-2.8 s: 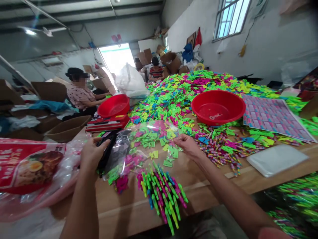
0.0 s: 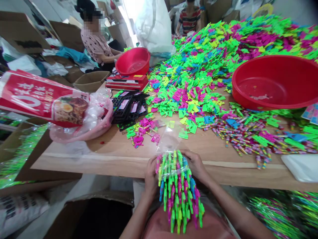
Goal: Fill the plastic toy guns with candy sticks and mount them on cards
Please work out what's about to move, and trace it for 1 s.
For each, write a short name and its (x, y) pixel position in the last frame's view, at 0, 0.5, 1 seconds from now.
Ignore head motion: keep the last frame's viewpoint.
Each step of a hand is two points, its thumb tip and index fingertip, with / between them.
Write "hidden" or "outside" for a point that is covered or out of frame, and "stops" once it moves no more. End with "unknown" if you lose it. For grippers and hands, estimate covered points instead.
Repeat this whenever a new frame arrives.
bundle of colorful toy guns: (179, 189) (184, 200) (185, 197)
left hand: (161, 165)/(163, 158) (163, 159)/(158, 159) (166, 181)/(164, 183)
right hand: (181, 155)/(176, 154) (181, 153)/(180, 152) (195, 175)/(191, 175)

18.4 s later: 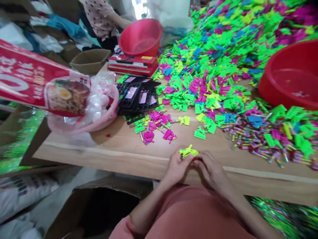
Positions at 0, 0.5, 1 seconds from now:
yellow toy gun: (188, 153) (117, 129) (126, 124)
left hand: (193, 155)/(191, 150) (124, 132)/(112, 125) (161, 131)/(158, 126)
right hand: (198, 162)/(193, 160) (195, 151)/(192, 152) (239, 145)/(234, 145)

